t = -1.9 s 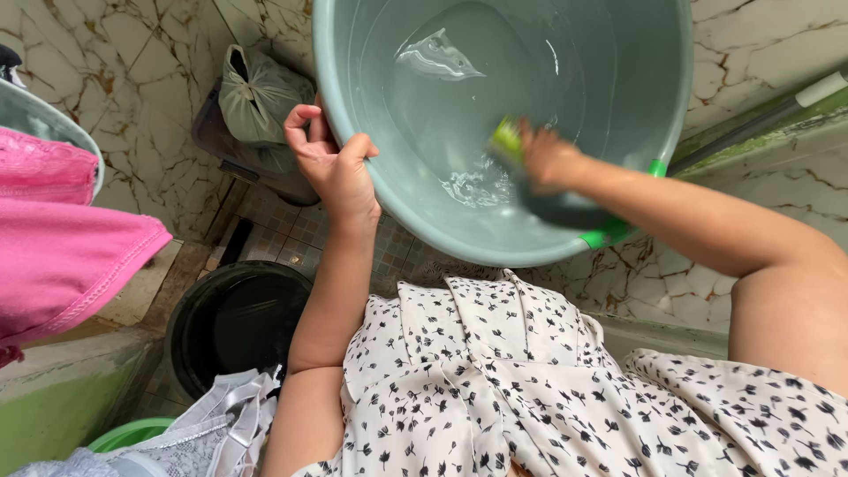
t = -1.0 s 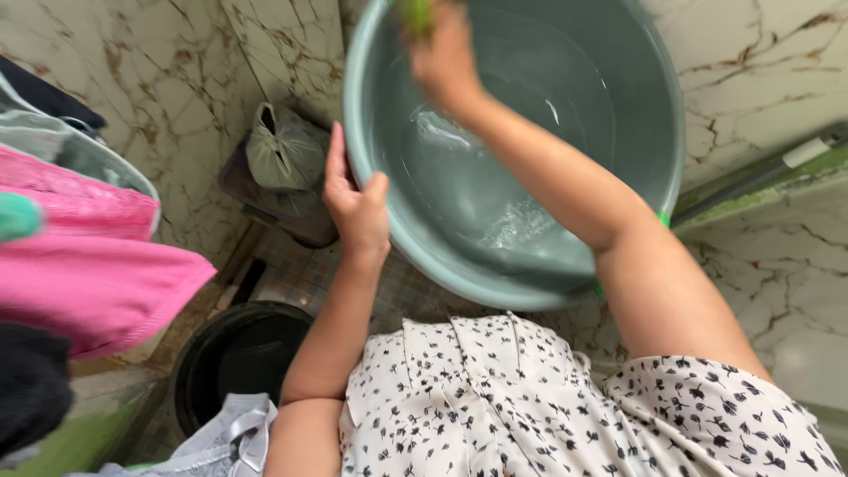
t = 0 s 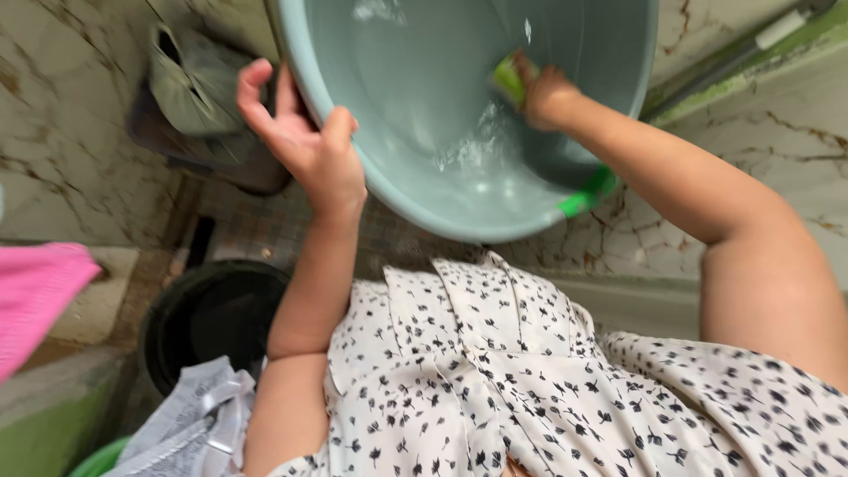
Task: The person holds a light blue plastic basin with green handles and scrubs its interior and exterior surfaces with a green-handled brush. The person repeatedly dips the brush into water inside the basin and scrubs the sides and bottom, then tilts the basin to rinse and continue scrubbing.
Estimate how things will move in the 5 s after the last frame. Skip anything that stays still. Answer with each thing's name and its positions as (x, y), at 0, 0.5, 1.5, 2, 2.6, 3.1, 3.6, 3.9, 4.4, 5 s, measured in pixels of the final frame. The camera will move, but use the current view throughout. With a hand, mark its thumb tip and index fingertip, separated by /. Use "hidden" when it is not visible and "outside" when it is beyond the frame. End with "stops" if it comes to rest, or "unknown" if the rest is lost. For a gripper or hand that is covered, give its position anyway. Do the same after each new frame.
light blue plastic basin with green handles: (466, 73) (473, 86) (475, 91) (452, 67) (443, 47) (422, 50) (413, 50) (425, 51) (428, 59) (434, 70)
lime green scrub brush: (511, 82) (449, 174) (648, 145) (678, 134) (702, 6) (706, 17) (697, 25) (617, 152) (562, 169) (647, 131)
left hand: (342, 111)/(268, 63) (348, 96)/(273, 60) (349, 101)/(276, 72) (330, 135)/(269, 87) (258, 79)/(244, 45) (268, 92)/(250, 56) (266, 94)/(245, 63) (263, 91)/(244, 61) (297, 107)/(274, 71) (347, 137)/(328, 111)
right hand: (513, 107)/(507, 55) (470, 190)/(451, 150) (644, 175)/(654, 138) (692, 148)/(671, 122) (709, 27)/outside (694, 35)/outside (678, 61)/(716, 16) (622, 171)/(636, 136) (569, 184)/(595, 153) (616, 159)/(643, 146)

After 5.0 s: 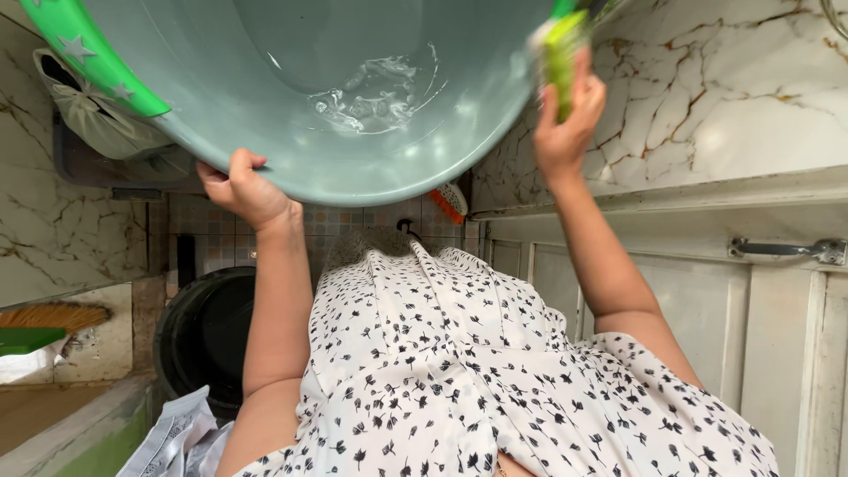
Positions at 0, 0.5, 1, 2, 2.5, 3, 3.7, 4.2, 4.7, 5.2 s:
light blue plastic basin with green handles: (318, 60) (339, 45) (326, 43) (309, 47) (320, 59) (348, 54) (323, 46) (304, 42) (313, 50) (300, 48)
lime green scrub brush: (562, 60) (585, 42) (496, 103) (414, 163) (358, 202) (509, 136) (471, 92) (425, 161) (448, 116) (547, 3)
left hand: (249, 156)/(222, 134) (245, 145)/(183, 129) (214, 142)/(157, 127) (246, 153)/(183, 141) (237, 146)/(186, 137) (258, 162)/(223, 150) (221, 125)/(181, 93) (243, 132)/(188, 101) (247, 122)/(202, 107) (210, 127)/(163, 97)
right hand: (539, 99)/(562, 77) (586, 64)/(605, 36) (500, 125)/(527, 83) (434, 168)/(428, 148) (384, 205)/(381, 197) (497, 161)/(541, 132) (466, 123)/(481, 88) (437, 156)/(436, 124) (445, 148)/(470, 112) (537, 12)/outside

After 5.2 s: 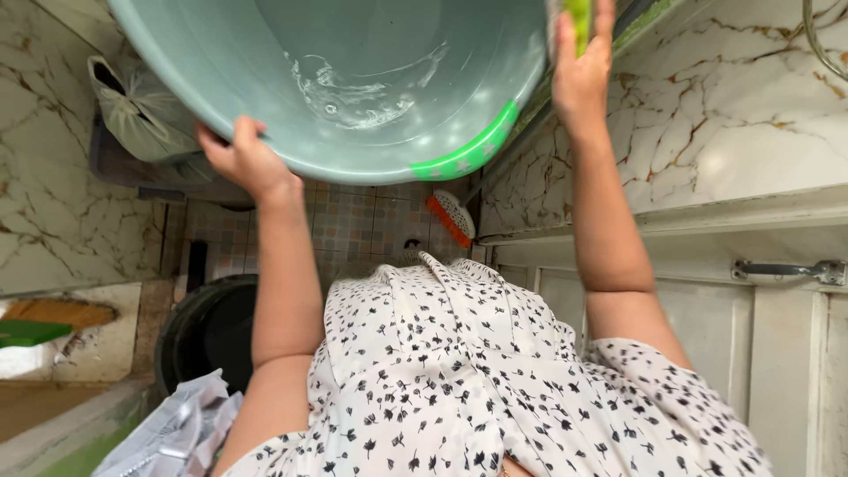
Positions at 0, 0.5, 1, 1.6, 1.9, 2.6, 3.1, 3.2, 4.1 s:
light blue plastic basin with green handles: (338, 50) (329, 43) (333, 44) (347, 45) (341, 54) (338, 47) (362, 59) (359, 58) (360, 51)
lime green scrub brush: (571, 21) (549, 65) (459, 169) (513, 108) (534, 54) (513, 84) (418, 148) (484, 120) (498, 147)
left hand: (249, 118)/(207, 88) (277, 127)/(228, 96) (285, 129)/(237, 100) (304, 138)/(254, 114) (212, 81)/(168, 37) (240, 102)/(211, 71) (260, 110)/(220, 80) (262, 114)/(224, 81) (299, 137)/(255, 111)
right hand: (562, 28)/outside (518, 115)/(547, 71) (475, 165)/(477, 138) (502, 139)/(526, 112) (532, 71)/(558, 32) (524, 99)/(512, 66) (439, 178)/(436, 137) (486, 146)/(497, 106) (485, 169)/(512, 147)

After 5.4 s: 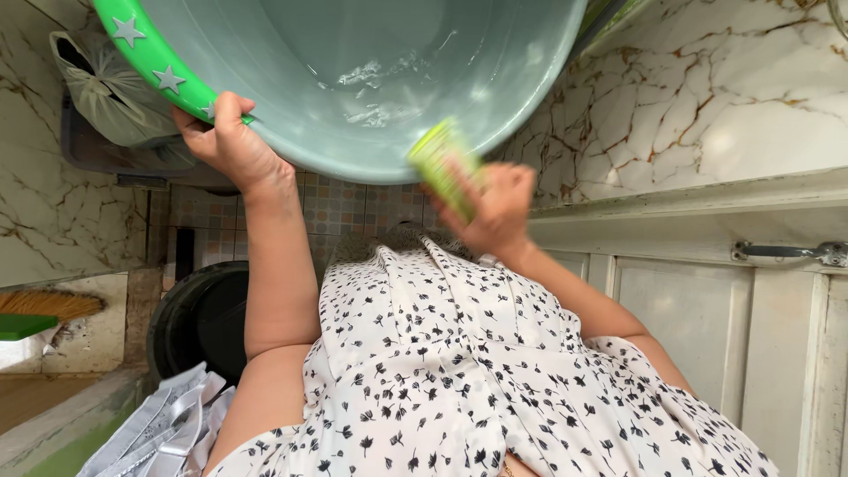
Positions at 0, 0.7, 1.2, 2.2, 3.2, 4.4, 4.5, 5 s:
light blue plastic basin with green handles: (347, 50) (364, 51) (358, 31) (349, 24) outside outside outside outside
lime green scrub brush: (447, 166) (495, 91) (364, 93) outside outside outside outside outside
left hand: (234, 101)/(207, 79) (247, 105)/(213, 84) (245, 102)/(212, 80) (233, 98)/(204, 82) (171, 95)/(187, 80) (167, 108)/(197, 106) (166, 108)/(198, 105) (167, 110)/(191, 106)
right hand: (464, 182)/(481, 152) (489, 122)/(496, 82) (368, 118)/(378, 90) (526, 16)/outside outside outside outside outside

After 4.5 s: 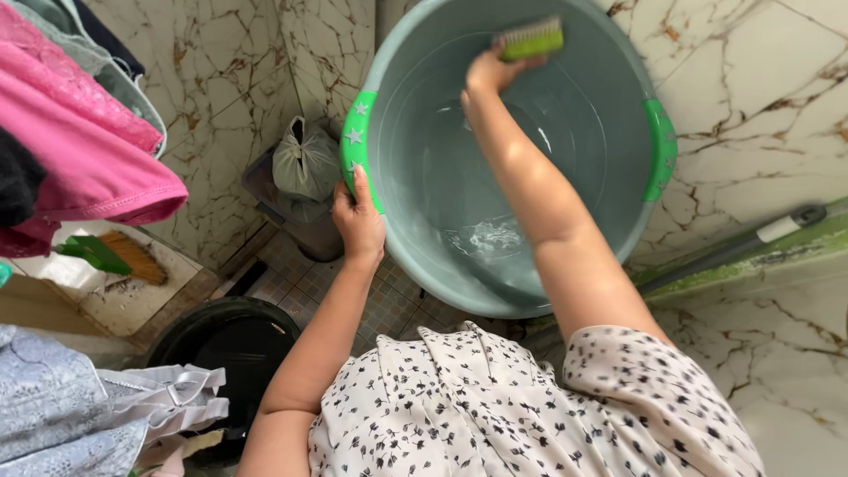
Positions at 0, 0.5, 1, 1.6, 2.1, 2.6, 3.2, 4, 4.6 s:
light blue plastic basin with green handles: (509, 152) (505, 151) (503, 164) (505, 159) (505, 152) (498, 163) (495, 178) (499, 168) (503, 168)
lime green scrub brush: (529, 41) (482, 64) (438, 80) (363, 120) (369, 55) (652, 117) (448, 237) (520, 180) (442, 180)
left hand: (356, 172)/(370, 180) (358, 174)/(368, 178) (358, 179)/(369, 184) (352, 175)/(365, 179) (366, 173)/(368, 182) (366, 180)/(355, 175) (354, 172)/(361, 169) (349, 167)/(357, 164) (351, 169)/(355, 164)
right hand: (475, 42)/(517, 45) (465, 75)/(495, 74) (435, 108)/(448, 80) (383, 146)/(377, 130) (410, 102)/(383, 76) (622, 145)/(655, 109) (475, 256)/(445, 221) (510, 206)/(502, 174) (456, 204)/(444, 177)

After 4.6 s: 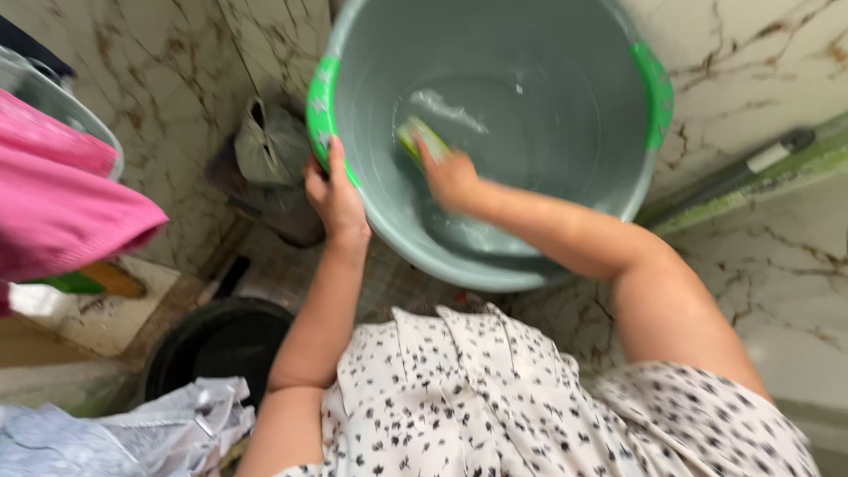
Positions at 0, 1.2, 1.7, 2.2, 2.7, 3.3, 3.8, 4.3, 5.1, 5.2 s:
light blue plastic basin with green handles: (490, 122) (486, 135) (492, 137) (489, 136) (490, 148) (473, 130) (475, 123) (478, 122) (478, 103) (474, 101)
lime green scrub brush: (423, 143) (461, 208) (435, 240) (481, 247) (426, 231) (492, 215) (500, 156) (499, 117) (395, 104) (397, 84)
left hand: (330, 145)/(332, 138) (342, 139)/(347, 134) (331, 140)/(340, 135) (325, 142)/(332, 134) (341, 130)/(349, 129) (305, 119)/(309, 106) (294, 132)/(307, 120) (297, 138)/(311, 127) stops
right hand: (441, 167)/(424, 140) (469, 243)/(462, 208) (430, 249)/(410, 202) (504, 262)/(486, 234) (457, 258)/(447, 229) (513, 224)/(517, 222) (490, 191)/(469, 159) (485, 166)/(481, 136) (415, 139)/(400, 105) (420, 117)/(401, 74)

